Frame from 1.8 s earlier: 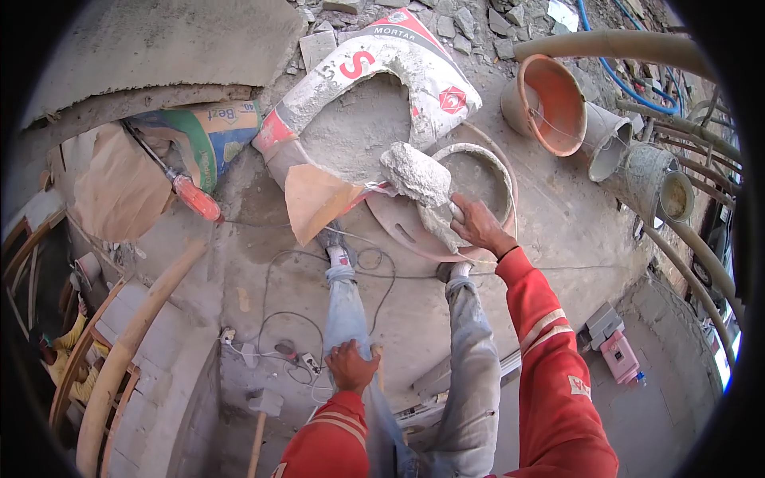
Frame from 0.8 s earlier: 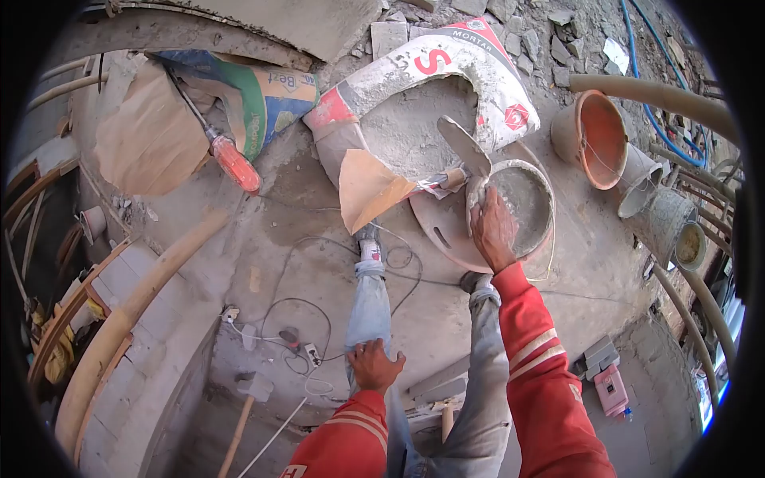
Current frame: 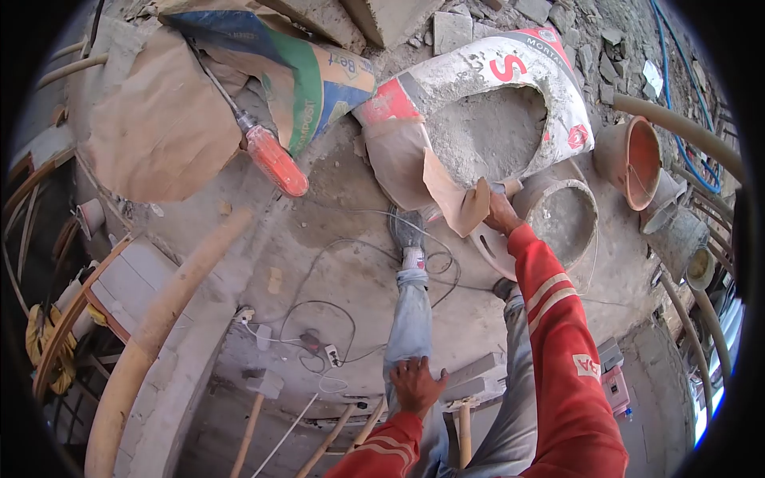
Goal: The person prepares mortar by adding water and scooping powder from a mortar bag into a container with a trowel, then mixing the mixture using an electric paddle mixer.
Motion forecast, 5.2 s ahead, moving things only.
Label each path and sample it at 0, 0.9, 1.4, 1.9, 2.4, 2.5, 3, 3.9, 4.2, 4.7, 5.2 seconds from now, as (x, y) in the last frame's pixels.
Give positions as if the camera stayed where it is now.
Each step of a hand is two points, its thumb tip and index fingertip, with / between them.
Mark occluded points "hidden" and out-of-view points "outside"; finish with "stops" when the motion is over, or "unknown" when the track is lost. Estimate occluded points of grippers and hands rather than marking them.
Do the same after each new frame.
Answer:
metal trowel with a mortar-coated handle: (473, 171) (459, 170) (462, 156) (533, 190) (563, 230) (566, 234) (530, 161) (457, 157) (457, 158) (486, 156) (567, 225)
left hand: (444, 372)/(424, 359) (451, 371)/(431, 360) (454, 369)/(432, 357) (457, 369)/(434, 356) (459, 371)/(438, 357) (459, 371)/(438, 357) (456, 368)/(433, 356) (451, 370)/(432, 360) (452, 369)/(431, 359) (455, 371)/(433, 358) (461, 372)/(441, 360)
right hand: (479, 203)/(479, 191) (473, 197)/(472, 184) (481, 193)/(478, 177) (537, 243)/(544, 219) (552, 269)/(563, 259) (552, 273)/(563, 265) (534, 207)/(542, 191) (473, 177)/(469, 163) (475, 181)/(471, 171) (513, 190)/(508, 177) (574, 267)/(576, 248)

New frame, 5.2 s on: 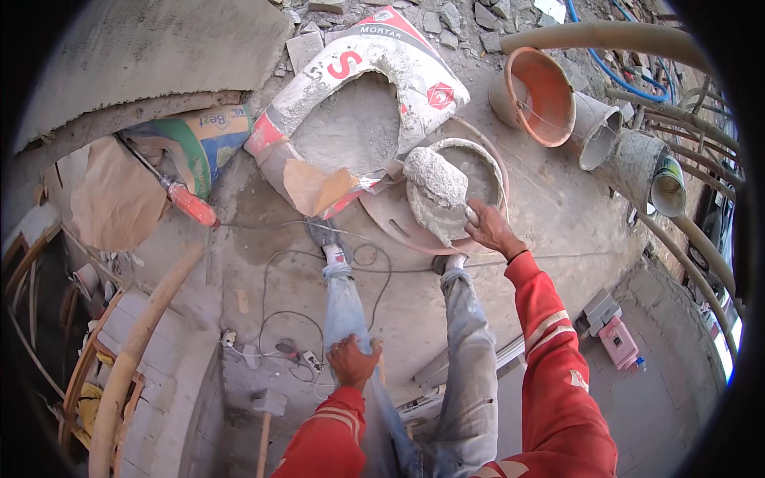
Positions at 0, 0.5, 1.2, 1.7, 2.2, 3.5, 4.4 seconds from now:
metal trowel with a mortar-coated handle: (445, 185) (473, 181) (349, 112) (343, 118) (349, 123) (334, 158) (473, 190)
right hand: (466, 224)/(465, 204) (484, 221)/(489, 206) (353, 141)/(359, 131) (352, 148)/(354, 137) (371, 150)/(371, 143) (351, 188)/(350, 173) (467, 230)/(478, 223)

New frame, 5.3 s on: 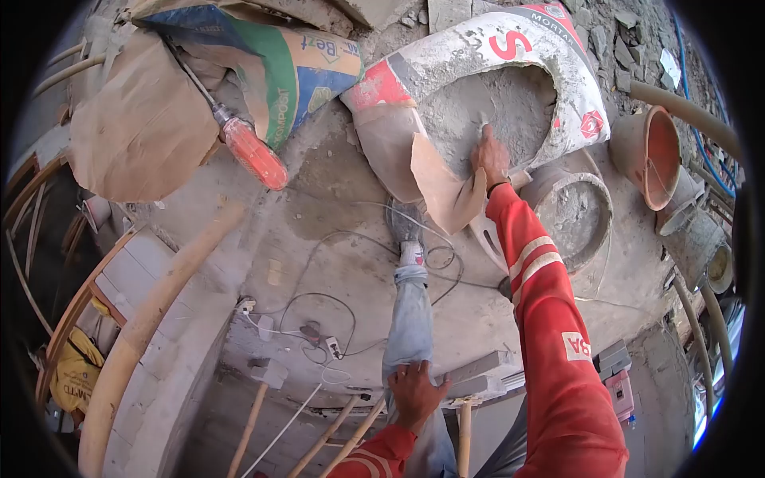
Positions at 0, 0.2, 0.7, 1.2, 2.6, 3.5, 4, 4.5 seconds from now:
metal trowel with a mortar-coated handle: (478, 112) (471, 119) (447, 144) (472, 141) (542, 111) (472, 157) (454, 165) (496, 148)
right hand: (480, 146)/(484, 134) (473, 155)/(478, 140) (464, 174)/(462, 160) (497, 188)/(494, 171) (534, 159)/(543, 152) (481, 192)/(489, 186) (467, 196)/(465, 186) (499, 206)/(508, 182)

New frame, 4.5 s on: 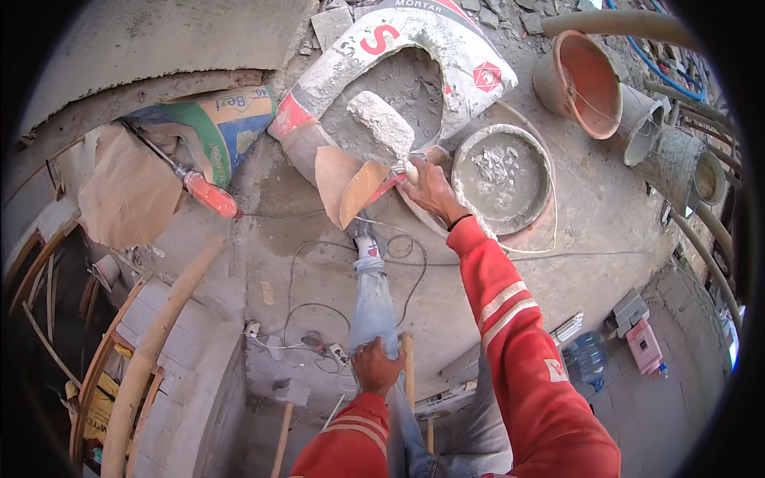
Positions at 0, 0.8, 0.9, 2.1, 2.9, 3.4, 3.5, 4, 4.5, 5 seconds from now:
metal trowel with a mortar-coated handle: (388, 134) (525, 189) (511, 170) (362, 141) (467, 173) (527, 186) (530, 186) (386, 90) (366, 138) (359, 148)
right hand: (405, 182)/(412, 159) (520, 238)/(532, 225) (501, 224)/(512, 210) (376, 162)/(378, 151) (483, 220)/(487, 197) (530, 229)/(539, 216) (529, 230)/(539, 219) (401, 130)/(404, 114) (388, 157)/(380, 140) (386, 171)/(380, 151)

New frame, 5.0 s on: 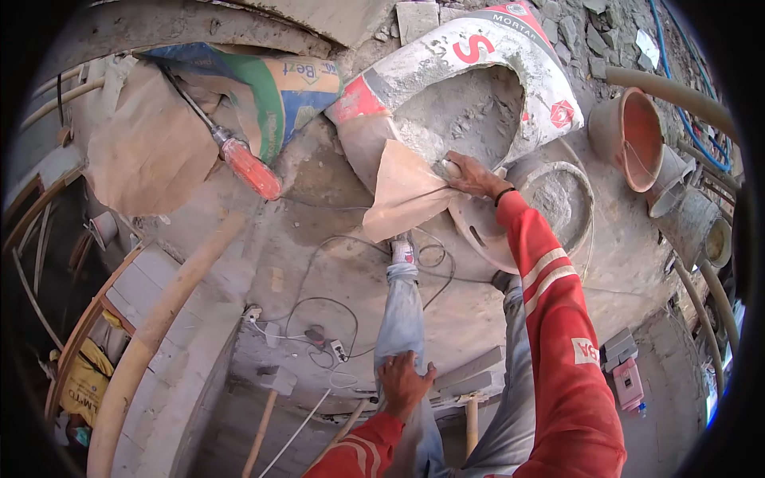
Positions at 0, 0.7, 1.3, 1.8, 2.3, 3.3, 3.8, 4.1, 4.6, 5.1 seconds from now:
metal trowel with a mortar-coated handle: (426, 153) (553, 221) (574, 234) (472, 126) (434, 165) (438, 151) (538, 210) (566, 223) (557, 197) (441, 118)
right hand: (449, 182)/(445, 161) (547, 274)/(560, 252) (560, 283)/(574, 268) (480, 169)/(485, 150) (449, 193)/(448, 182) (452, 196)/(454, 176) (533, 268)/(545, 247) (551, 268)/(566, 255) (534, 249)/(548, 238) (456, 152)/(456, 141)

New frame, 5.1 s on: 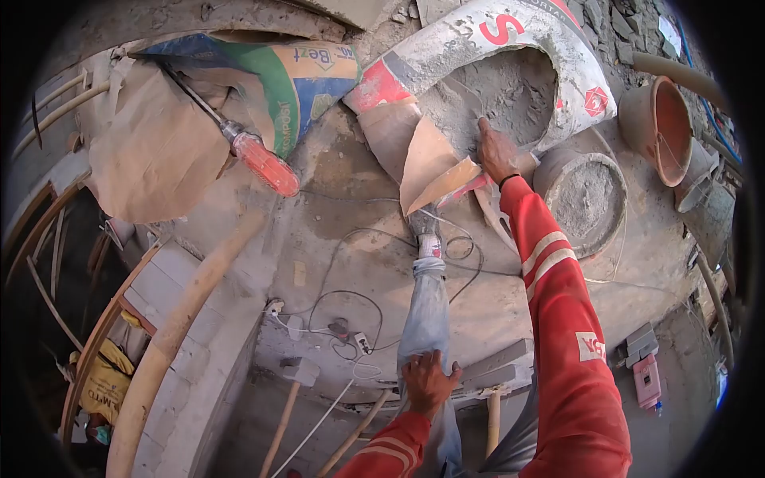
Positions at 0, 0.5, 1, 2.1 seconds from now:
metal trowel with a mortar-coated handle: (469, 104) (454, 139) (516, 150) (534, 151)
left hand: (454, 364)/(438, 356) (451, 366)/(435, 356) (462, 367)/(441, 351) (440, 356)/(422, 343)
right hand: (486, 140)/(486, 128) (470, 167)/(470, 155) (528, 208)/(533, 183) (540, 210)/(549, 189)

